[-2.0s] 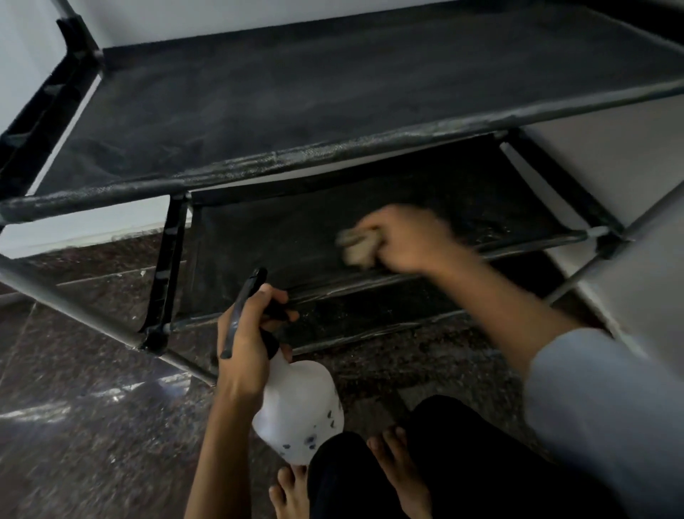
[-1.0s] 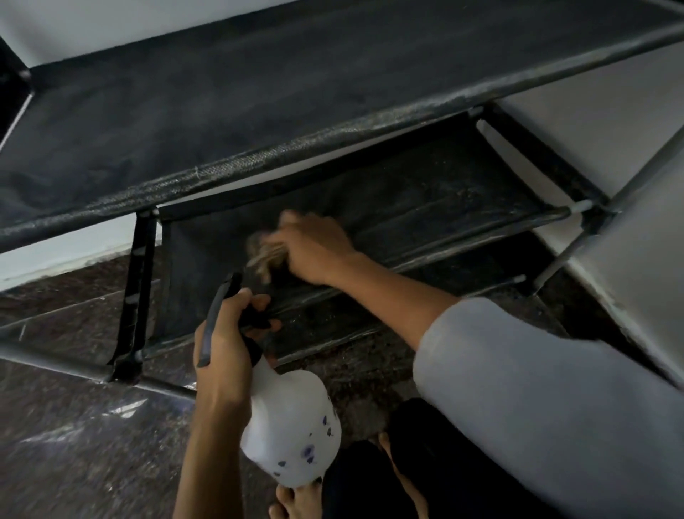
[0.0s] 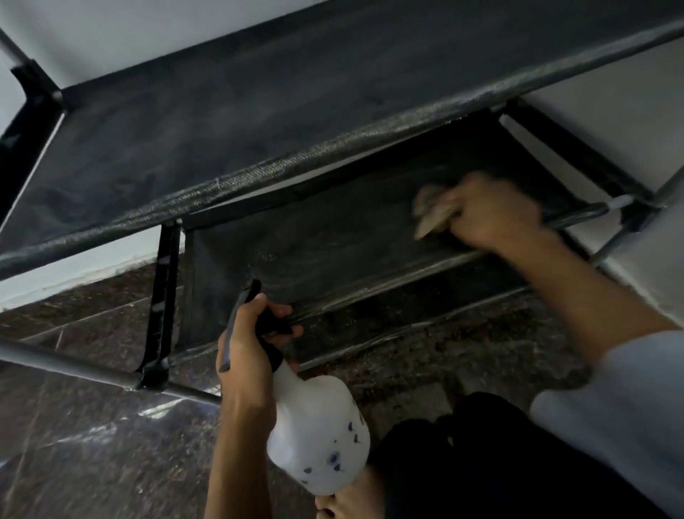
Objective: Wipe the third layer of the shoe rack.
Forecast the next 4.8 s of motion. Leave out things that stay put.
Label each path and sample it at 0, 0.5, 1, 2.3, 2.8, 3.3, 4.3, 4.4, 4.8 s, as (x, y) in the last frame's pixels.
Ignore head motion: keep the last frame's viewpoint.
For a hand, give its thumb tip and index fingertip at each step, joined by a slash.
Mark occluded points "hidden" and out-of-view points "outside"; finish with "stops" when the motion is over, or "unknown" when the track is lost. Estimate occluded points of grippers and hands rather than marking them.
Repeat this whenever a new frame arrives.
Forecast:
white spray bottle with black trigger: (310, 413) (388, 353) (395, 333) (399, 339) (369, 352) (284, 391) (267, 409) (264, 410) (175, 464)
beige checkered cloth: (433, 212) (351, 232) (362, 190) (526, 208) (425, 237) (358, 229) (479, 181) (389, 199) (196, 294)
left hand: (258, 294)/(284, 315) (344, 235)/(379, 260) (355, 225)/(389, 249) (358, 228)/(385, 250) (323, 237)/(354, 255) (217, 293)/(249, 300) (195, 309)/(227, 324) (193, 312)/(225, 328) (102, 349)/(149, 366)
right hand: (447, 215)/(440, 207) (363, 217)/(344, 212) (375, 173)/(369, 173) (552, 199)/(514, 188) (439, 227)/(418, 225) (369, 228)/(380, 223) (493, 197)/(503, 175) (399, 201)/(409, 194) (182, 286)/(186, 282)

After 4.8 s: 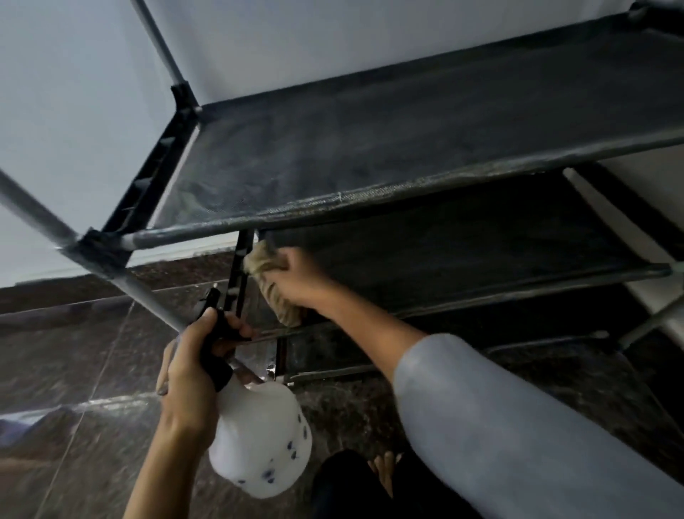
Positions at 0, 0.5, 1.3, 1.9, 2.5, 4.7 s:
white spray bottle with black trigger: (252, 417) (240, 500) (247, 490) (244, 495) (244, 493) (347, 367)
beige checkered cloth: (270, 282) (427, 403) (347, 342) (364, 331) (360, 341) (383, 339)
left hand: (209, 310)/(245, 330) (245, 381)/(273, 395) (281, 375)/(289, 402) (269, 376)/(282, 393) (273, 375)/(284, 398) (370, 348)/(375, 374)
right hand: (262, 273)/(263, 271) (419, 359)/(396, 362) (360, 346)/(344, 332) (373, 333)/(375, 327) (369, 344)/(363, 334) (391, 341)/(393, 332)

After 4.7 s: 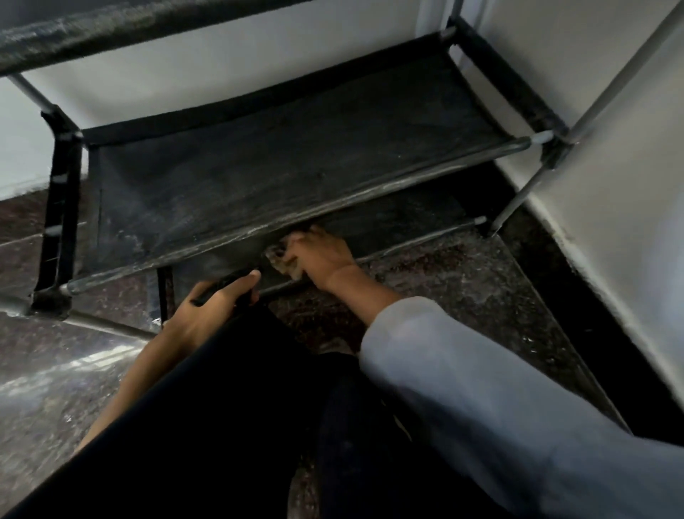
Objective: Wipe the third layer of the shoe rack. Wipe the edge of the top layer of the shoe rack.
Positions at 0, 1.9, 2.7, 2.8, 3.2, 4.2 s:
white spray bottle with black trigger: (230, 291) (296, 324) (217, 394) (194, 415) hidden hidden
beige checkered cloth: (282, 258) (419, 203) (304, 266) (293, 276) outside hidden
left hand: (257, 267)/(261, 293) (353, 229)/(350, 266) (264, 267)/(270, 300) (237, 266)/(256, 305) unknown
right hand: (290, 258)/(294, 250) (427, 195)/(427, 194) (305, 249)/(297, 244) (290, 254)/(278, 256) unknown

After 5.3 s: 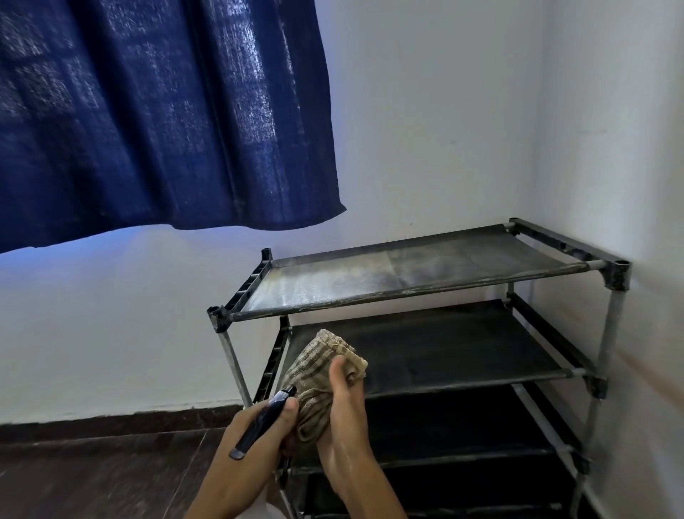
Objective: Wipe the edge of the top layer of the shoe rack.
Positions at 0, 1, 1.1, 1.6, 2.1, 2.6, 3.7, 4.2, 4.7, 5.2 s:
white spray bottle with black trigger: (269, 487) (205, 445) (202, 427) (192, 403) (188, 404) (193, 405) (212, 406) (302, 396) (300, 396) (297, 402)
beige checkered cloth: (318, 380) (246, 296) (230, 301) (233, 309) (250, 304) (297, 298) (305, 312) (366, 297) (496, 285) (362, 302)
left hand: (301, 399)/(293, 435) (201, 327)/(212, 326) (205, 317)/(217, 306) (199, 291)/(228, 299) (198, 287)/(221, 310) (200, 286)/(228, 307) (211, 283)/(232, 311) (290, 290)/(311, 312) (291, 290)/(312, 309) (295, 286)/(313, 309)
right hand: (328, 357)/(323, 350) (244, 308)/(254, 278) (223, 317)/(231, 293) (230, 324)/(236, 297) (246, 321)/(253, 298) (301, 344)/(295, 306) (310, 314)/(313, 287) (363, 306)/(368, 287) (491, 290)/(499, 276) (362, 305)/(368, 287)

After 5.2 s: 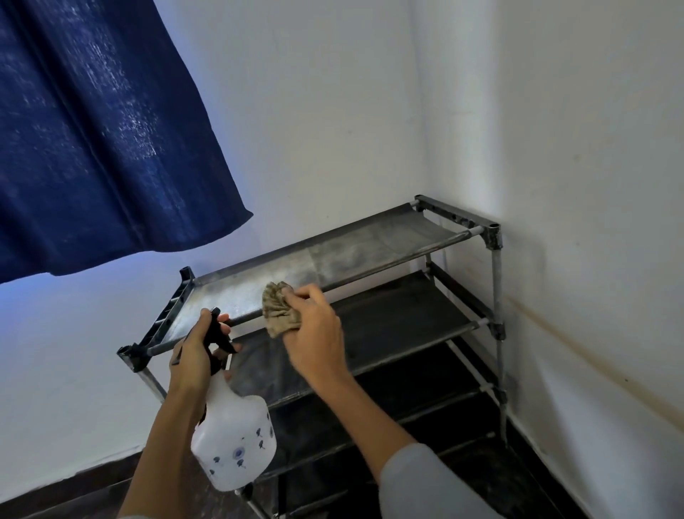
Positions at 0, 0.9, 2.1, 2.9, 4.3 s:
white spray bottle with black trigger: (230, 422) (312, 385) (310, 382) (314, 379) (308, 380)
beige checkered cloth: (280, 308) (451, 246) (419, 249) (462, 231) (360, 290)
left hand: (208, 308)/(232, 326) (297, 284)/(316, 286) (290, 279)/(312, 289) (296, 278)/(317, 288) (290, 278)/(312, 286)
right hand: (280, 312)/(284, 292) (447, 252)/(457, 236) (424, 249)/(422, 236) (465, 241)/(474, 235) (358, 295)/(360, 262)

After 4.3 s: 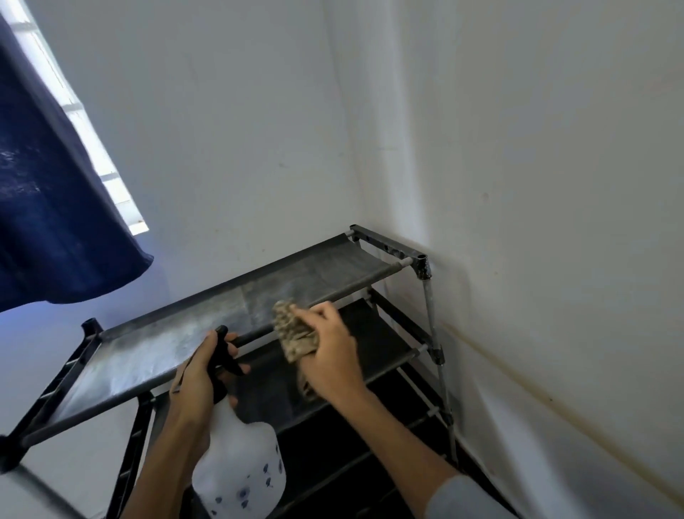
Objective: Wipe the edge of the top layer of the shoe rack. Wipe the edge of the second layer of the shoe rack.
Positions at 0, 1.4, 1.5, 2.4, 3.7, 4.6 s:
white spray bottle with black trigger: (236, 449) outside outside outside outside outside
beige checkered cloth: (294, 334) (212, 465) (210, 469) (224, 442) (194, 483) (210, 465)
left hand: (211, 330)/(239, 336) (172, 500)/outside (167, 495)/outside outside outside outside/(119, 517)
right hand: (291, 340)/(292, 303) (232, 419)/(195, 433) (228, 424)/(193, 441) (207, 443)/(231, 411) (195, 492)/(173, 459) (243, 457)/(216, 456)

